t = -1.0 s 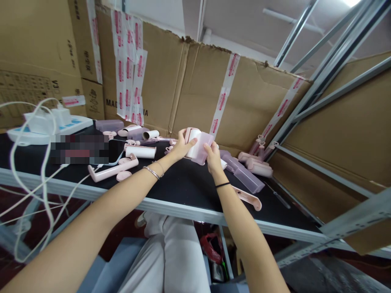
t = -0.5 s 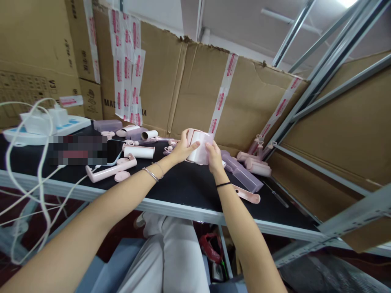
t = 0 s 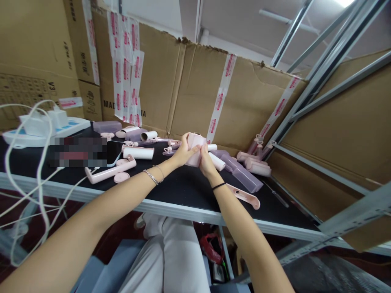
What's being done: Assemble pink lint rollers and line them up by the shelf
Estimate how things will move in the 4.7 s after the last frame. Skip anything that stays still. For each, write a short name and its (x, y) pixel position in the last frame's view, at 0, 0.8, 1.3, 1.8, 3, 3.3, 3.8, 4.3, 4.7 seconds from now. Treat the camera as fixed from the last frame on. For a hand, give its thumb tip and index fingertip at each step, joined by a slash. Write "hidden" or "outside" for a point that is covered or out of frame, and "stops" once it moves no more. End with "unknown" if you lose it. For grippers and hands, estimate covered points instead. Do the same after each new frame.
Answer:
pink lint roller head with white roll: (194, 149) (192, 152) (206, 143) (203, 144) (214, 140) (210, 140) (208, 142) stops
translucent purple roller cover: (197, 150) (197, 151) (210, 142) (208, 143) (220, 139) (216, 141) stops
roller handle with heart loop: hidden hidden (181, 153) (181, 126) (188, 157) (194, 140) (195, 144) stops
left hand: (201, 146)/(192, 132) (190, 138)/(194, 138) (182, 155)/(182, 151) (190, 131)/(190, 128) (201, 152)/(198, 152) (195, 143)/(194, 141) (196, 149)/(196, 143) (197, 149)/(195, 144) (197, 150)/(195, 148)
right hand: (203, 144)/(199, 137) (192, 153)/(197, 145) (211, 142)/(204, 142) (209, 143)/(202, 144) (221, 140)/(213, 139) (216, 141)/(212, 141) (213, 142)/(212, 141) stops

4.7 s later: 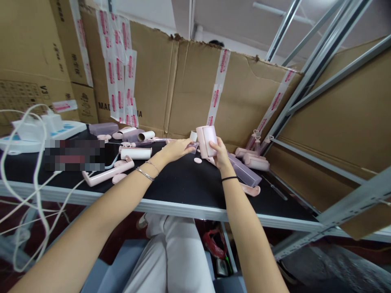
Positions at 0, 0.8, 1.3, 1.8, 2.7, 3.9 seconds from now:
pink lint roller head with white roll: (205, 142) (205, 143) (206, 143) (206, 145) (208, 143) (167, 119)
translucent purple roller cover: (211, 139) (210, 140) (211, 140) (211, 142) (213, 139) (165, 114)
roller handle with heart loop: (193, 145) (194, 147) (194, 147) (195, 149) (195, 147) (185, 144)
left hand: (194, 149)/(193, 146) (196, 151)/(192, 148) (197, 150)/(193, 150) (198, 152)/(193, 156) (198, 153)/(194, 148) (183, 131)/(183, 133)
right hand: (209, 142)/(211, 138) (208, 144)/(208, 136) (208, 145)/(210, 134) (210, 146)/(209, 135) (212, 144)/(210, 136) (188, 151)/(187, 151)

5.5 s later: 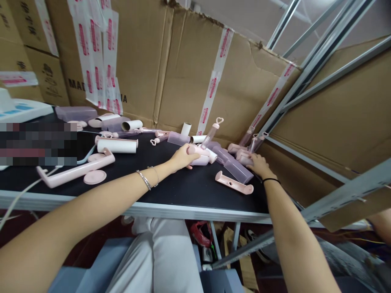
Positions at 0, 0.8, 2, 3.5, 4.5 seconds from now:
pink lint roller head with white roll: (198, 155) (198, 154) (201, 151) (257, 169) (257, 169)
translucent purple roller cover: (201, 160) (202, 158) (198, 155) (257, 171) (257, 171)
roller handle with heart loop: (212, 133) (210, 131) (224, 124) (271, 152) (271, 152)
white adhesive roll: (209, 154) (209, 154) (209, 154) (209, 154) (196, 142)
left hand: (200, 156)/(195, 152) (203, 155)/(196, 151) (206, 161)/(201, 144) (170, 143)/(183, 134) (184, 166)/(179, 152)

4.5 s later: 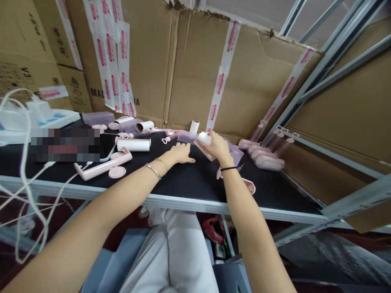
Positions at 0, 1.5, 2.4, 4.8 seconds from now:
white adhesive roll: (205, 138) (202, 143) (190, 144) (183, 131)
left hand: (194, 162)/(188, 149) (187, 137)/(188, 141) (185, 143)/(190, 142) (194, 131)/(179, 123)
right hand: (203, 145)/(207, 136) (201, 150)/(199, 138) (192, 153)/(186, 137) (194, 134)/(195, 132)

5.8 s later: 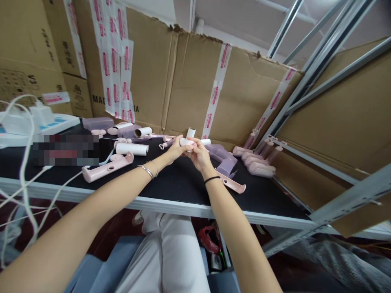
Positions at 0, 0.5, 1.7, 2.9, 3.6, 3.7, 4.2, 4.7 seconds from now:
white adhesive roll: (186, 142) (182, 137) (186, 146) (180, 143) (185, 156) stops
pink roller bracket: (232, 184) (226, 180) (191, 141) (187, 140) (190, 159) stops
left hand: (193, 146)/(187, 136) (190, 142)/(176, 130) (193, 144)/(190, 131) (182, 131)/(179, 128) (196, 146)/(193, 144) (197, 147)/(193, 144) (199, 148)/(194, 148) (200, 153)/(194, 142)
right hand: (193, 142)/(189, 140) (219, 170)/(222, 168) (192, 146)/(193, 134) (186, 147)/(185, 147) (199, 144)/(191, 141) (200, 145)/(190, 142) stops

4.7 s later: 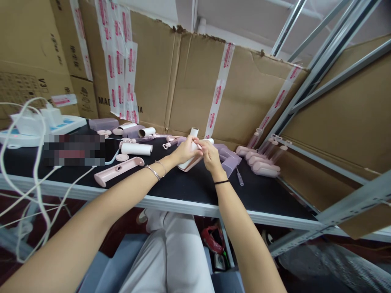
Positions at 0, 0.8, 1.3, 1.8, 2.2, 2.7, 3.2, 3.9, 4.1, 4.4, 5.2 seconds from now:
white adhesive roll: (188, 157) (198, 152) (198, 151) (184, 143) (183, 142) (192, 141) (168, 135) (173, 138) (177, 139) (180, 142) (180, 142)
pink roller bracket: (194, 161) (204, 148) (203, 150) (191, 142) (191, 140) (195, 135) (174, 131) (179, 136) (184, 137) (187, 141) (187, 141)
roller handle with heart loop: hidden hidden hidden hidden hidden hidden hidden hidden (222, 140) (212, 141) (209, 141)
left hand: (203, 153)/(197, 141) (206, 164)/(203, 145) (206, 163)/(202, 149) (193, 135)/(186, 132) (188, 132)/(183, 132) (189, 133)/(182, 130) (165, 122)/(164, 128) (175, 125)/(172, 129) (179, 126)/(179, 130) (185, 127)/(184, 131) (186, 127)/(185, 130)
right hand: (204, 147)/(193, 143) (207, 143)/(200, 142) (213, 143)/(204, 141) (190, 150)/(192, 145) (188, 152)/(188, 152) (205, 142)/(205, 141) (218, 157)/(220, 150) (221, 155)/(222, 151) (215, 139)/(219, 139) (208, 136)/(209, 138) (209, 136)/(210, 139)

